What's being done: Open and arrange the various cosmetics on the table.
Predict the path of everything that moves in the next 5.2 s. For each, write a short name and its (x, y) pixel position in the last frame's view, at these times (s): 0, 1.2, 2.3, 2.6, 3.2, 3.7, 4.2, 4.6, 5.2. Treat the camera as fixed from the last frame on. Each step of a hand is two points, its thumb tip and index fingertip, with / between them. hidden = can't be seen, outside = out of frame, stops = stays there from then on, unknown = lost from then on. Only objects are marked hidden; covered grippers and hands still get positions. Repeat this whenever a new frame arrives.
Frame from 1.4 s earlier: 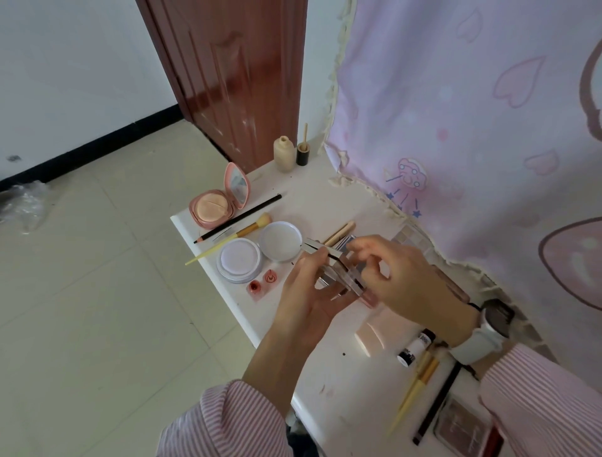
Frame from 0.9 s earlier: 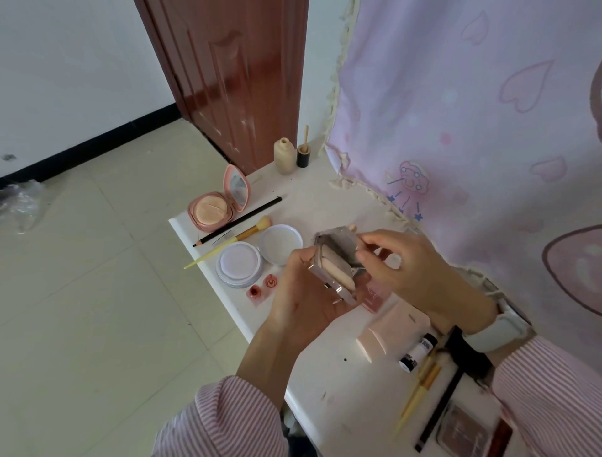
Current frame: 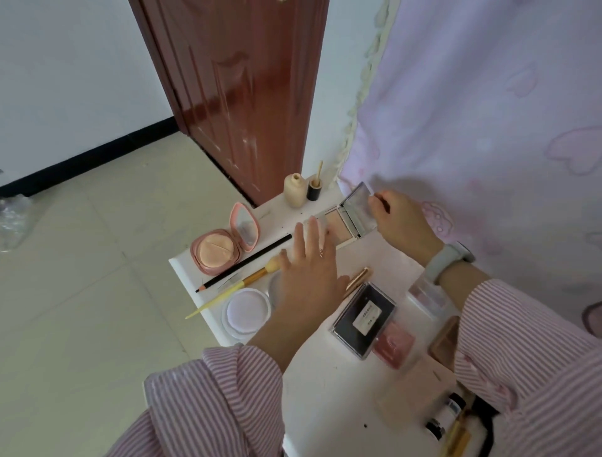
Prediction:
small silver highlighter compact: (345, 221) (334, 217) stops
gold mascara: (357, 281) (323, 295) (405, 335) (406, 333) (408, 323) (399, 324) (399, 307) (423, 241) (374, 220)
left hand: (346, 273)/(326, 224) (304, 283)/(304, 265) (374, 335)/(372, 331) (376, 334)/(374, 324) (377, 323)/(381, 327) (361, 331)/(373, 339) (356, 319)/(377, 336) (350, 357)/(339, 324) (345, 368)/(318, 332)
right hand: (371, 195)/(377, 214) (330, 283)/(320, 280) (414, 293)/(405, 313) (408, 293)/(408, 313) (419, 284)/(412, 289) (415, 270)/(426, 300) (377, 315)/(373, 319) (401, 247)/(400, 250) (363, 232)/(365, 224)

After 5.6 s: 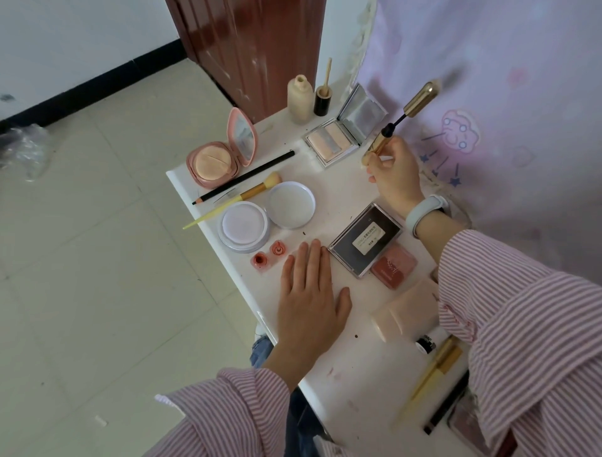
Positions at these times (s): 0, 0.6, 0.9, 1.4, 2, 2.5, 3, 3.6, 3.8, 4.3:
gold mascara: (389, 130) (386, 136) (392, 142) (385, 132) stops
black mirrored powder compact: (366, 238) (366, 238) (366, 238) (366, 238) (366, 238) (366, 238) (352, 241) (403, 263) (404, 260) (365, 240)
left hand: (340, 285)/(317, 252) (340, 285)/(317, 252) (340, 286)/(317, 253) (340, 286)/(318, 253) (340, 285)/(318, 253) (339, 285)/(317, 253) (315, 278)/(316, 259) (356, 265)/(357, 236) (378, 274)/(364, 236) (327, 213)/(341, 215)
right hand: (369, 155)/(373, 148) (365, 154)/(369, 153) (365, 151)/(366, 152) (362, 152)/(367, 155) (358, 151)/(367, 156) (359, 220)/(371, 192) (346, 267)/(341, 214) (410, 249)/(384, 246) (407, 256)/(395, 252) (397, 243)/(397, 259)

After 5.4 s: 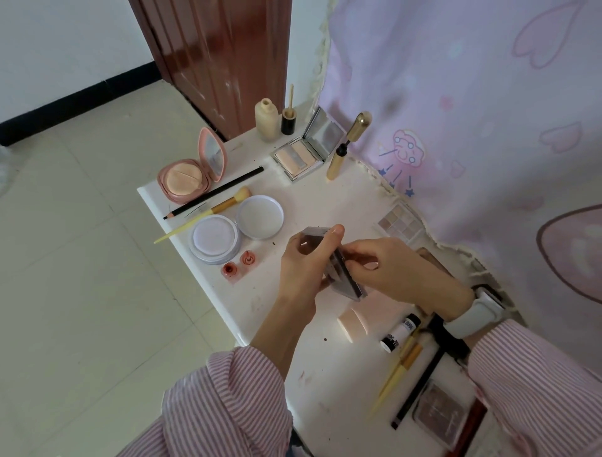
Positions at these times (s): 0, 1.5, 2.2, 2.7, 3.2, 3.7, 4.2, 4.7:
black mirrored powder compact: (337, 264) (354, 211) (364, 192) (369, 189) stops
clear multicolor eyeshadow palette: (401, 224) (401, 224) (401, 224) (401, 224) (399, 227) (393, 222) (335, 257) (323, 262)
left hand: (340, 227)/(328, 232) (347, 256)/(327, 224) (367, 248)/(353, 219) (365, 246)/(354, 216) (365, 243)/(355, 214) (345, 225)/(347, 215) (334, 246)/(333, 232) (337, 274)/(311, 240)
right hand: (341, 260)/(328, 261) (395, 187)/(386, 192) (402, 167)/(397, 163) (400, 232)/(406, 216) (385, 241)/(410, 226) (368, 246)/(385, 214) (342, 280)/(333, 249) (331, 279)/(324, 264)

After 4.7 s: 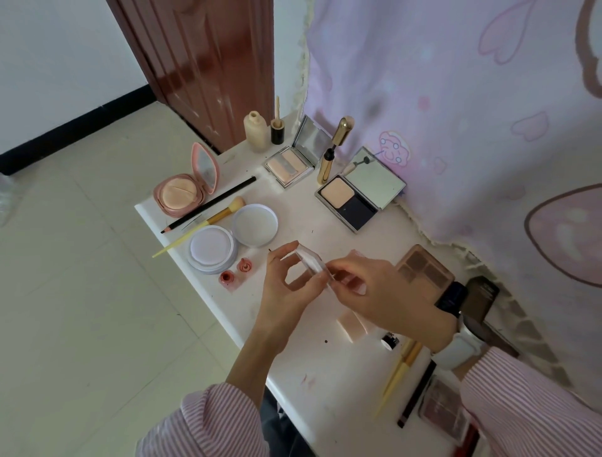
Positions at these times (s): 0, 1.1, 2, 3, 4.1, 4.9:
clear multicolor eyeshadow palette: (314, 263) (303, 247) stops
small pink blush compact: (351, 276) (351, 276) (351, 276) (311, 317) (265, 291) (264, 294)
left hand: (331, 274)/(304, 243) (312, 290)/(288, 257) (306, 303)/(290, 268) (303, 292)/(320, 299) (255, 313)/(234, 295) (264, 323)/(234, 297)
right hand: (326, 280)/(318, 266) (344, 211)/(338, 213) (356, 249)/(360, 234) (310, 331)/(302, 297) (290, 261)/(293, 263) (329, 279)/(317, 267)

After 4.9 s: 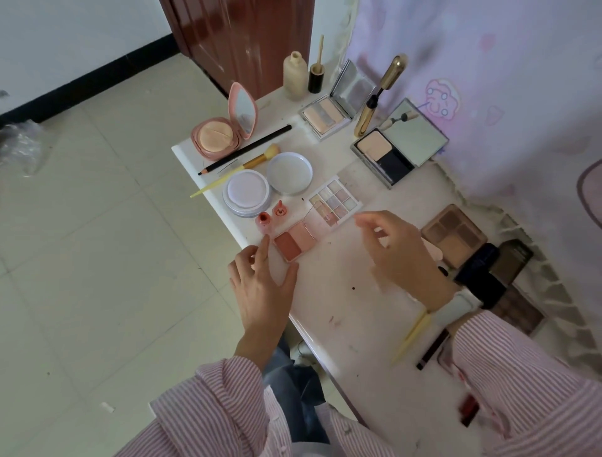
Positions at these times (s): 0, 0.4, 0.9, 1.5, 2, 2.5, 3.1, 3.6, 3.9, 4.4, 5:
peach cream tube: (431, 251) (405, 265) (438, 326) hidden hidden outside (331, 283) (335, 278) stops
peach tube cap: hidden (376, 273) (439, 264) outside outside (497, 417) (358, 312) (354, 298) (354, 298) hidden hidden
brown contour palette: (454, 236) (454, 236) (454, 236) (454, 236) (454, 236) (454, 236) (454, 236) (454, 236) (437, 229) (417, 285) (432, 221)
left hand: (294, 268)/(266, 241) (340, 303)/(332, 283) (364, 307)/(336, 255) outside outside (360, 430)/(361, 393) (305, 278)/(307, 265) (327, 291)/(323, 272) (329, 293)/(330, 276) (388, 249)/(423, 260) (406, 221)/(409, 223)
right hand: (363, 227)/(351, 216) (397, 286)/(381, 258) (405, 269)/(410, 248) outside outside (477, 400)/(458, 367) (358, 309)/(359, 309) (430, 241)/(437, 229) (430, 245)/(448, 207) (411, 320)/(408, 236) (488, 200)/(467, 191)

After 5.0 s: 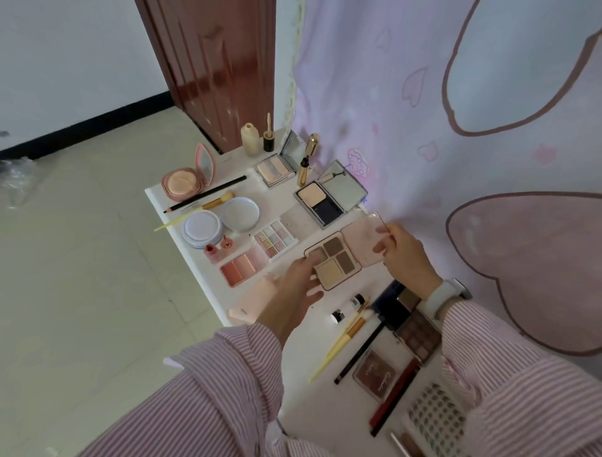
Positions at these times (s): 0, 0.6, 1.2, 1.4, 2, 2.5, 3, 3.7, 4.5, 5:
brown contour palette: (344, 254) (356, 238) stops
small white lip tint bottle: (344, 311) (344, 311) (344, 311) (341, 304) (332, 313) (331, 314) (312, 312) (317, 275) (304, 261) (305, 259)
black lip tint cap with applicator: (358, 301) (358, 301) (355, 306) (353, 308) (349, 315) (346, 310) (365, 297) (356, 279) (321, 254) (320, 255)
left hand: (323, 254)/(328, 256) (339, 244)/(333, 244) (317, 276)/(321, 267) (312, 295)/(319, 289) (323, 306)/(332, 306) (320, 307)/(328, 312) (299, 306)/(305, 306) (319, 273)/(315, 272) (308, 257)/(299, 252) (330, 332)/(332, 307)
right hand: (386, 239)/(373, 232) (393, 226)/(394, 208) (355, 306)/(343, 288) (352, 299)/(346, 290) (344, 296)/(342, 311) (345, 299)/(342, 302) (365, 287)/(354, 283) (350, 281)/(351, 276) (319, 255)/(324, 247) (370, 294)/(367, 266)

